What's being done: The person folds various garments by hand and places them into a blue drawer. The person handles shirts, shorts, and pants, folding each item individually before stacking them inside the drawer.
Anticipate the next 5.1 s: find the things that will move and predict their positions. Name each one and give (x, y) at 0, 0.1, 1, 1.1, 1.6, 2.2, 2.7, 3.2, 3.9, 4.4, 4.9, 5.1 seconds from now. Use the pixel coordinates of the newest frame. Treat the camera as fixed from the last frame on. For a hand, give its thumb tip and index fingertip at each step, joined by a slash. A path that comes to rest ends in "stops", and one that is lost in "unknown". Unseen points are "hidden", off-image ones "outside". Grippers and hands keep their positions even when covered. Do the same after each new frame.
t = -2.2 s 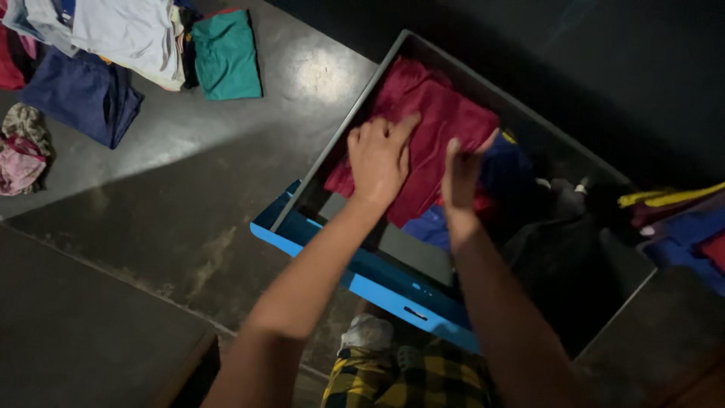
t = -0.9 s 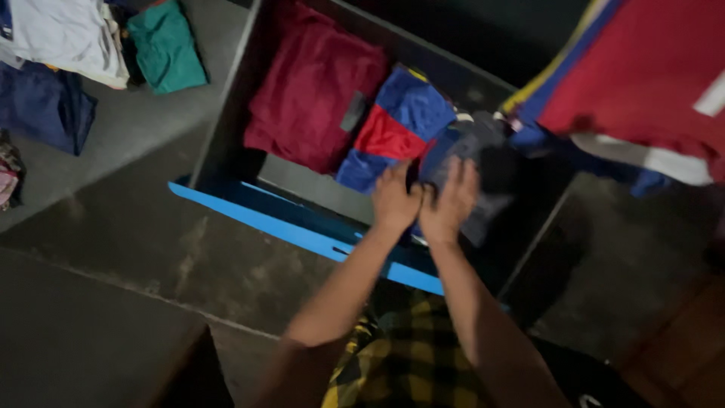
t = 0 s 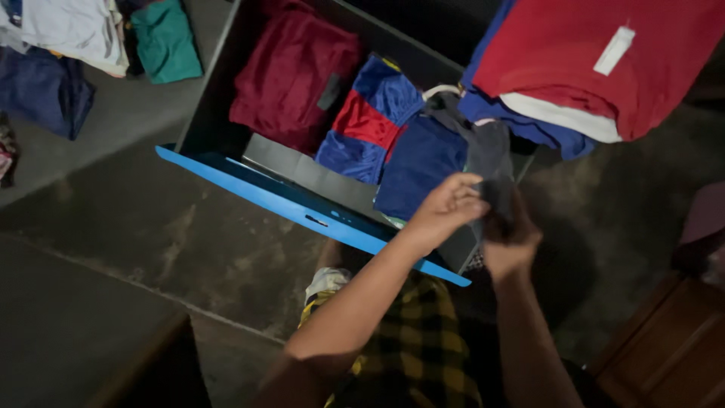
grey camouflage shorts: (487, 159) (485, 175) (338, 147) (337, 146) (348, 150) (303, 140) (289, 167) (316, 157) (241, 153) (252, 135) (260, 135) (257, 139)
left hand: (478, 208)/(480, 179) (427, 182)/(430, 162) (230, 135)/(276, 114) (211, 135)/(265, 118) (345, 168)/(337, 154) (298, 168)/(317, 155) (309, 192)/(263, 176) (285, 166)/(288, 149) (270, 152)/(249, 162) (260, 128)/(243, 152) (268, 127)/(244, 131) (306, 145)/(273, 143)
right hand: (490, 209)/(508, 181) (497, 207)/(506, 184) (445, 179)/(438, 158) (447, 170)/(440, 153) (339, 187)/(360, 149) (354, 152)/(382, 117) (329, 170)/(327, 145) (390, 126)/(365, 127) (290, 166)/(280, 141) (288, 153)/(282, 134) (296, 154)/(301, 138) (347, 164)/(353, 149)

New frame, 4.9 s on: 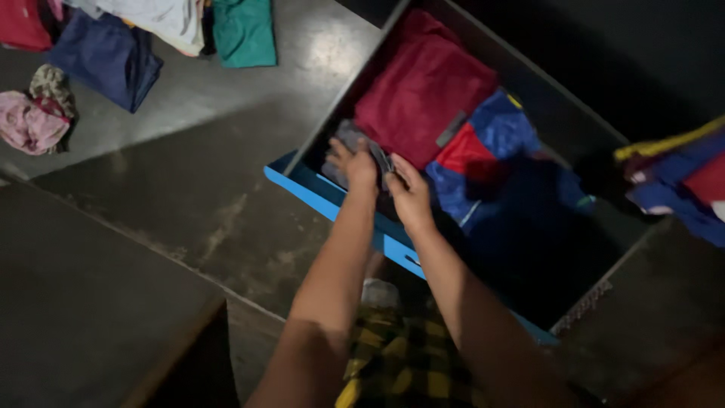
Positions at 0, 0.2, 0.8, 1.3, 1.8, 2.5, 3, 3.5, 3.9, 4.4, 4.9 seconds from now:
stack of folded shorts with navy top: (532, 215) (532, 215) (575, 221) (601, 235) (574, 219) (574, 221) (581, 227) (557, 216) (578, 219) (569, 217) (605, 251)
left hand: (362, 141)/(331, 140) (405, 173)/(368, 164) (501, 227)/(479, 204) (557, 268)/(577, 249) (511, 232)/(484, 206) (519, 240)/(503, 210) (556, 284)/(562, 245) (503, 233)/(478, 201) (544, 275)/(536, 229) (551, 253)/(527, 222) (610, 282)/(585, 251)
right hand: (389, 178)/(395, 160) (443, 199)/(452, 184) (517, 253)/(536, 227) (499, 254)/(515, 231) (522, 264)/(541, 235) (557, 227)/(540, 230) (582, 227)/(559, 226) (567, 222)/(542, 234) (571, 231)/(546, 224) (565, 239)/(547, 234) (579, 291)/(558, 262)

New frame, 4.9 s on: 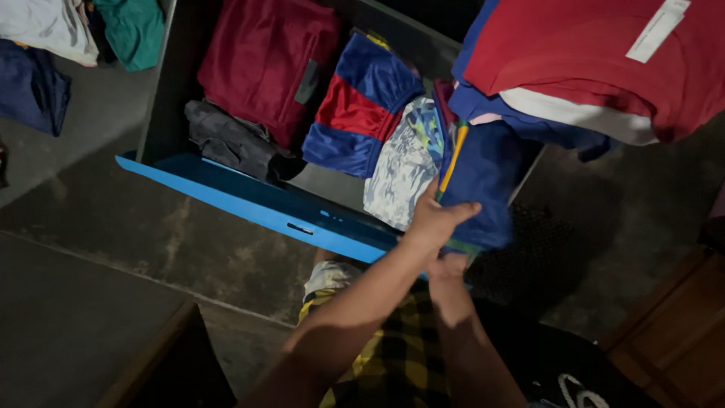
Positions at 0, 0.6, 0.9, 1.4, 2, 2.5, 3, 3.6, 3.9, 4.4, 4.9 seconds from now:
stack of folded shorts with navy top: (476, 176) (427, 183) (430, 184) (387, 120) (367, 99) (364, 100) (364, 108) stops
white and grey patterned shorts: (402, 172) (402, 172) (402, 172) (402, 172) (402, 172) (428, 155) (430, 152) (464, 191) (461, 193) (375, 105) (355, 101)
left hand: (472, 204)/(456, 180) (395, 230)/(381, 186) (387, 224)/(386, 172) (326, 157)/(312, 118) (392, 105)/(377, 67) (397, 108)/(374, 64) (398, 175)/(403, 155) (392, 188)/(420, 185) (387, 203)/(390, 196) (304, 136)/(312, 138) (317, 151)/(306, 135)
right hand: (475, 224)/(455, 200) (471, 203)/(442, 197) (461, 200)/(435, 184) (394, 155)/(412, 124) (381, 120)/(402, 88) (420, 175)/(450, 174) (430, 163)/(420, 161) (474, 200)/(484, 189) (483, 193)/(475, 185) (391, 129)/(405, 117) (398, 99)/(423, 78)

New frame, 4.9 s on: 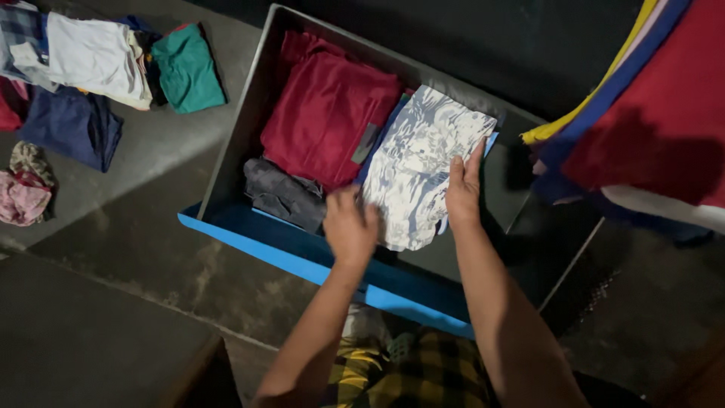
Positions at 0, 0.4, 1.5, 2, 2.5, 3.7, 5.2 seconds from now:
white and grey patterned shorts: (421, 164) (426, 159) (424, 135) stops
left hand: (374, 206)/(364, 189) (442, 163)/(437, 122) (420, 359)/(405, 301) outside outside outside outside
right hand: (456, 158)/(482, 138) (441, 170)/(470, 158) (410, 290)/(464, 244) (541, 390)/(591, 337) (484, 376)/(519, 298) outside outside

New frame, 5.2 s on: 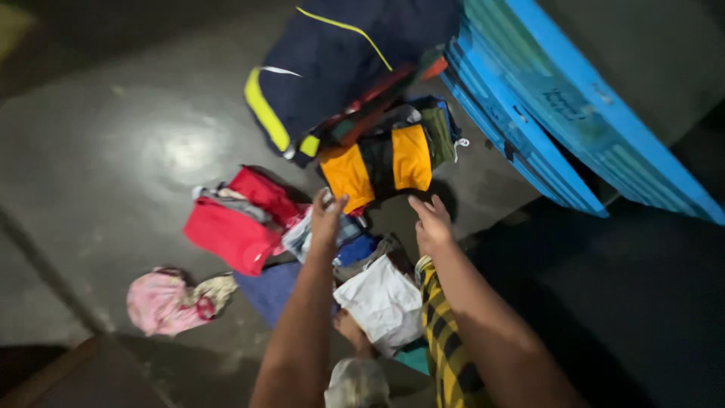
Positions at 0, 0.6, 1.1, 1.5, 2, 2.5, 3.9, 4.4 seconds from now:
orange and black shorts: (377, 167) (391, 183) (463, 223) (509, 398) outside outside outside outside
stack of folded underwear: (431, 127) (425, 139) (417, 186) (426, 307) outside outside outside outside
left hand: (346, 200)/(330, 192) (345, 164)/(343, 161) (413, 254)/(406, 229) outside unknown
right hand: (413, 201)/(429, 192) (436, 188)/(429, 184) (498, 222)/(465, 207) outside outside outside outside outside

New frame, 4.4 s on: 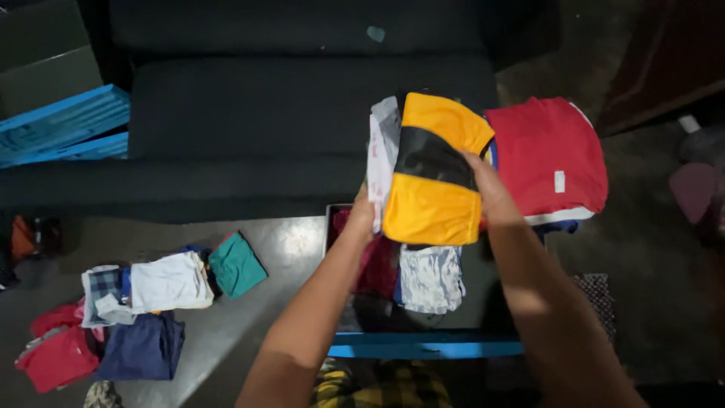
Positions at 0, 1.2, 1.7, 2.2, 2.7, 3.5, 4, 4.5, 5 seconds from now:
orange and black shorts: (436, 168) (441, 163) (444, 168) (496, 278) (464, 260) (465, 245) (441, 255) (425, 247) (425, 247)
stack of folded underwear: (385, 153) (383, 139) (417, 158) (417, 158) (417, 158) (417, 158) (417, 158) (411, 146) (411, 144)
left hand: (376, 185)/(379, 173) (423, 169)/(400, 153) (464, 174)/(448, 161) (480, 261)/(487, 254) (445, 266)/(433, 245) (451, 245)/(455, 229) (406, 271)/(402, 257) (411, 201)/(396, 183) (420, 174)/(400, 157)
right hand: (461, 153)/(450, 151) (458, 181)/(472, 154) (482, 191)/(493, 171) (521, 286)/(500, 266) (486, 265)/(502, 232) (477, 256)/(476, 244) (463, 280)/(471, 261) (434, 215)/(439, 182) (438, 178)/(452, 152)

